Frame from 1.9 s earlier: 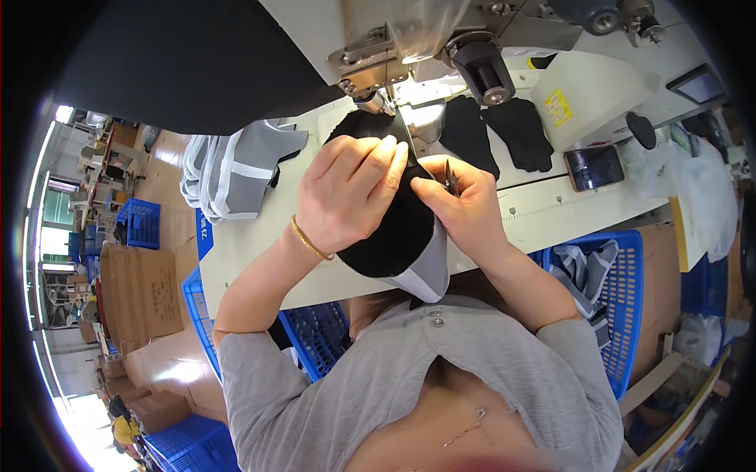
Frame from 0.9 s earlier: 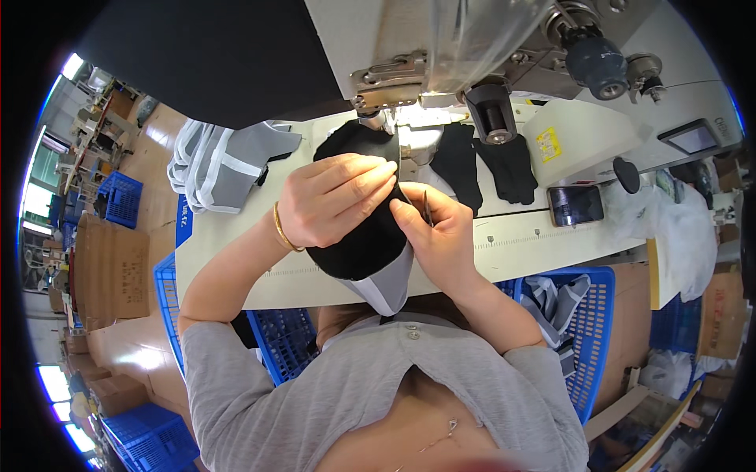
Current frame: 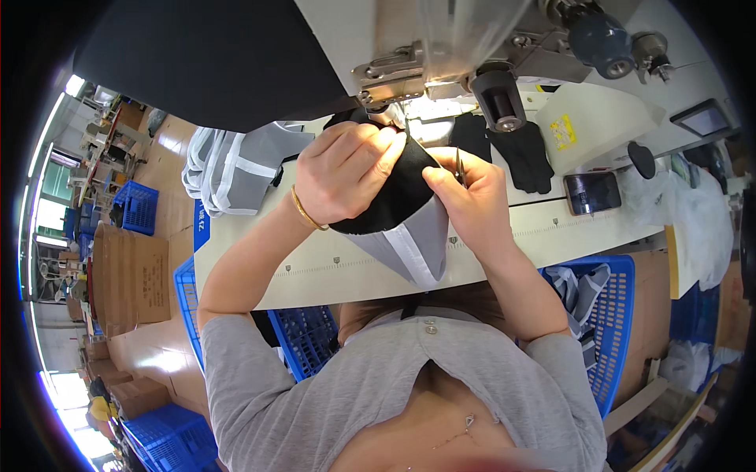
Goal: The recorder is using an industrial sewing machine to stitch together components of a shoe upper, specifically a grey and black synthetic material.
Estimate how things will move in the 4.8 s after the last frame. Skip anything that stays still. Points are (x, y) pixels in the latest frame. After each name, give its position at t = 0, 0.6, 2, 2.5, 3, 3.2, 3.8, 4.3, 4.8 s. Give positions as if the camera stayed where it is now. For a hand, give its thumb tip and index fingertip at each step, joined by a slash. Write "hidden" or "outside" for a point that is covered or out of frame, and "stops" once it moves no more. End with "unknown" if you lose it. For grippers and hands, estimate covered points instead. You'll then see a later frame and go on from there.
grey and black shoe upper: (396, 206) (393, 201) (378, 241) (378, 255) (382, 256) (382, 256) (384, 260) (382, 260) (375, 271)
metal thread snips: (459, 169) (464, 163) (434, 219) (507, 165) (493, 144) (496, 142) (497, 155) (503, 161) (435, 217)
black fabric lining piece: (470, 136) (470, 136) (470, 136) (470, 136) (471, 162) (471, 163) (468, 174) (464, 178) (395, 266)
left hand: (377, 169)/(400, 140) (337, 142)/(331, 118) (363, 237)/(388, 214) (378, 210)/(374, 214) (374, 218)/(375, 219) (374, 218)/(374, 219) (377, 220)/(377, 219) (377, 219)/(377, 219) (376, 227)/(381, 223)
right hand: (432, 172)/(421, 164) (433, 162)/(432, 164) (406, 224)/(409, 206) (474, 177)/(478, 153) (479, 152)/(486, 140) (482, 152)/(487, 140) (480, 157)/(489, 151) (491, 163)/(494, 157) (406, 229)/(412, 223)

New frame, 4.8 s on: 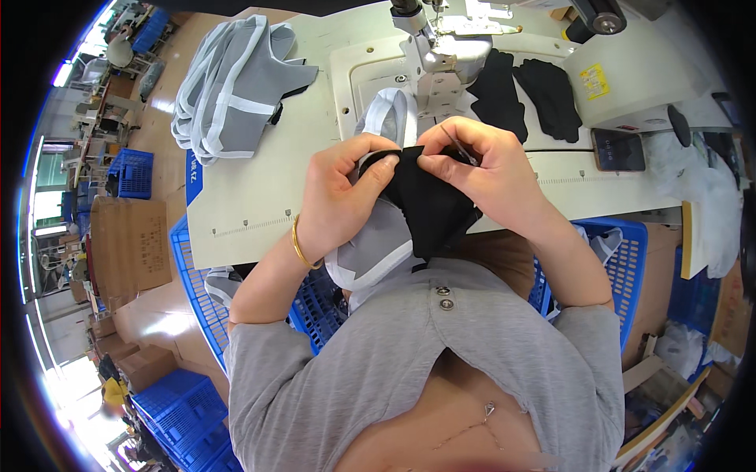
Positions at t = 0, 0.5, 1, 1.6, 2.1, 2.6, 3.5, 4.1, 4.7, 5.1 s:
grey and black shoe upper: (390, 212) (384, 212) (385, 205) (376, 194) (358, 104) (376, 88) (353, 76) (336, 55) (338, 48) (335, 44)
metal thread snips: (462, 150) (459, 148) (492, 153) (497, 144) (502, 111) (506, 110) (492, 110) (483, 97) (481, 109) (470, 110)
black fabric lining piece: (435, 198) (426, 204) (431, 199) (426, 188) (415, 98) (430, 91) (404, 67) (349, 33) (357, 27) (352, 22)
left hand: (391, 161)/(396, 157) (389, 167)/(398, 162) (383, 167)/(385, 164) (373, 151)/(374, 145) (398, 48)/(398, 47) (358, 50)/(364, 21) (246, 41)/(244, 18) (414, 109)/(425, 78) (409, 102)/(421, 74) (399, 82)/(409, 58)
right hand: (428, 163)/(434, 156) (424, 162)/(432, 159) (446, 161)/(450, 165) (449, 150)/(447, 147) (456, 101)/(445, 102) (467, 91)/(458, 93) (445, 99)/(440, 95) (441, 85)/(429, 83) (436, 105)/(424, 76) (430, 105)/(423, 67)

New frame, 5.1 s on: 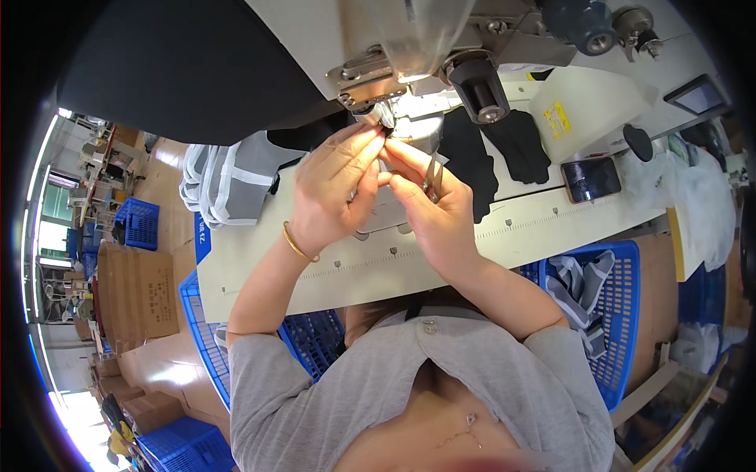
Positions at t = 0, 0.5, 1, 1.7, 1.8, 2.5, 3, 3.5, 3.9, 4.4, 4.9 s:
grey and black shoe upper: (317, 133) (347, 145) (330, 150) (390, 258) (405, 267) (392, 261) (389, 270) (395, 269) (403, 273) stops
metal thread snips: (432, 179) (448, 235) (443, 265) (410, 204) (415, 210) (422, 227) (435, 257) (440, 258) (433, 247) stops
black fabric lining piece: (321, 130) (355, 145) (344, 150) (406, 257) (421, 266) (401, 202) (378, 239) (383, 254) (386, 255) stops
left hand: (371, 162)/(377, 141) (324, 124)/(319, 108) (323, 112)/(327, 81) (376, 237)/(364, 224) (381, 208)/(367, 187) (373, 224)/(368, 220) (364, 212)/(378, 214) (372, 241)/(367, 239) (376, 246)/(377, 233) stops
right hand: (397, 180)/(391, 145) (419, 251)/(402, 232) (409, 284)/(385, 282) (387, 232)/(399, 215) (395, 238)/(406, 219) (401, 234)/(407, 217) (412, 255)/(394, 239) (415, 253)/(397, 240) (403, 252)/(405, 241) (410, 248)/(412, 237) (410, 251)/(409, 238)

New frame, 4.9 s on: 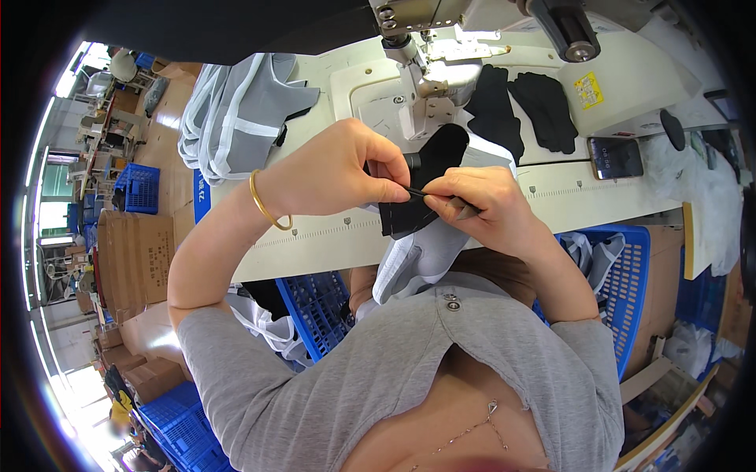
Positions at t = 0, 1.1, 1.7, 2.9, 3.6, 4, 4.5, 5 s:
grey and black shoe upper: (428, 230) (386, 183) (381, 173) (341, 148) (334, 135) (378, 135) (347, 189) (379, 189)
metal thread snips: (464, 206) (490, 119) (486, 120) (490, 107) (490, 104) (496, 112) (468, 155) (446, 200)
black fabric lining piece: (410, 210) (394, 117) (391, 114) (378, 82) (373, 76) (371, 76) (367, 94) (446, 228)
left hand: (400, 198)/(396, 194) (397, 68)/(400, 62) (374, 80)/(385, 53) (431, 146)/(431, 108) (424, 135)/(422, 97) (399, 191)/(402, 178) (319, 166)/(315, 140) (360, 183)/(339, 139)
right hand: (432, 210)/(433, 195) (445, 116)/(441, 120) (444, 116)/(438, 120) (448, 104)/(436, 102) (450, 100)/(438, 100) (455, 110)/(452, 116) (420, 170)/(405, 131) (435, 219)/(427, 209)

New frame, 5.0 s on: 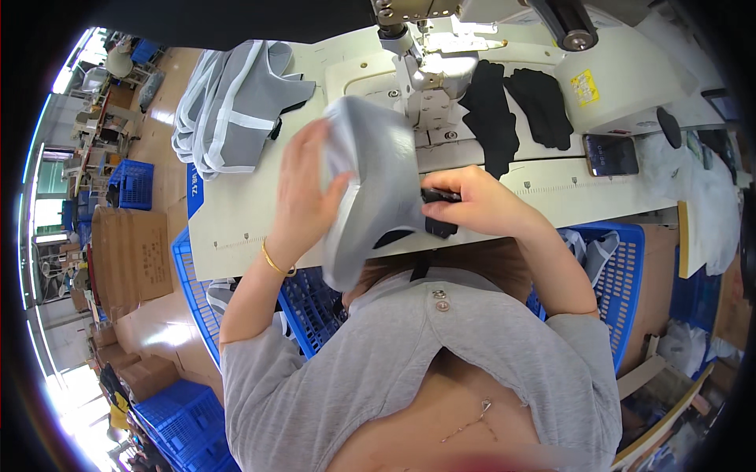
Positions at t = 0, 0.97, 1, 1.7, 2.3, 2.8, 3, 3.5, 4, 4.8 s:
grey and black shoe upper: (372, 183) (400, 223) (400, 222) (375, 228) (372, 231) (369, 236) (374, 230) (378, 226) (381, 224) (339, 111)
metal thread snips: (439, 195) (475, 158) (474, 157) (462, 215) (464, 201) (461, 201) (463, 211) (468, 217) (472, 216) (477, 115)
black fabric lining piece: (439, 222) (432, 171) (429, 167) (412, 224) (411, 227) (410, 229) (412, 228) (416, 228) (418, 226) (385, 111)
left hand: (353, 177)/(332, 133) (425, 191)/(430, 196) (424, 191)/(428, 194) (415, 198)/(413, 196) (415, 209)/(410, 201) (412, 211)/(407, 203) (400, 207)/(397, 198) (406, 191)/(397, 199) (405, 196)/(402, 182) (380, 57)/(387, 49)
right hand: (427, 214)/(420, 203) (443, 173)/(444, 181) (443, 177)/(444, 185) (448, 215)/(424, 204) (434, 208)/(434, 204) (434, 213)/(434, 205) (437, 214)/(439, 206) (441, 214)/(446, 207) (447, 221)/(449, 205) (427, 107)/(420, 112)

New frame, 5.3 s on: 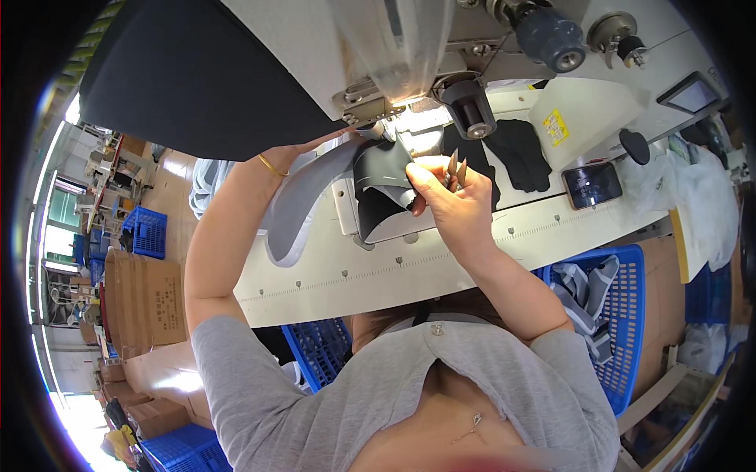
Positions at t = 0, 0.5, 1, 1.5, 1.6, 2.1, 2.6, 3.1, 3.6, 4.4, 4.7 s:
grey and black shoe upper: (343, 171) (345, 165) (361, 167) (323, 159) (322, 157) (319, 157) (314, 161) (313, 154) (309, 155) (302, 155) (301, 156)
metal thread snips: (456, 172) (451, 175) (449, 177) (446, 174) (442, 174) (435, 184) (437, 187) (433, 187) (430, 183) (423, 187) (422, 187)
black fabric lining piece: (380, 175) (378, 174) (379, 172) (357, 149) (354, 150) (358, 143) (361, 144) (355, 145) (353, 138) hidden hidden
left hand: (347, 111)/(362, 102) (299, 206)/(306, 178) (339, 178)/(339, 146) (397, 197)/(395, 167) (392, 193)/(392, 166) (394, 191)/(405, 161) (386, 181)/(399, 160) (383, 185)/(390, 164) (382, 182)/(388, 154) (378, 178)/(382, 148) (375, 175)/(379, 146)
right hand: (413, 171)/(408, 175) (409, 173)/(404, 170) (408, 172)/(403, 172) (405, 174)/(398, 168) (403, 171)/(396, 167) (402, 184)/(394, 175) (406, 185)/(398, 180) (401, 181)/(391, 178) (398, 180)/(388, 174) (394, 186)/(382, 161) (393, 188)/(382, 163)

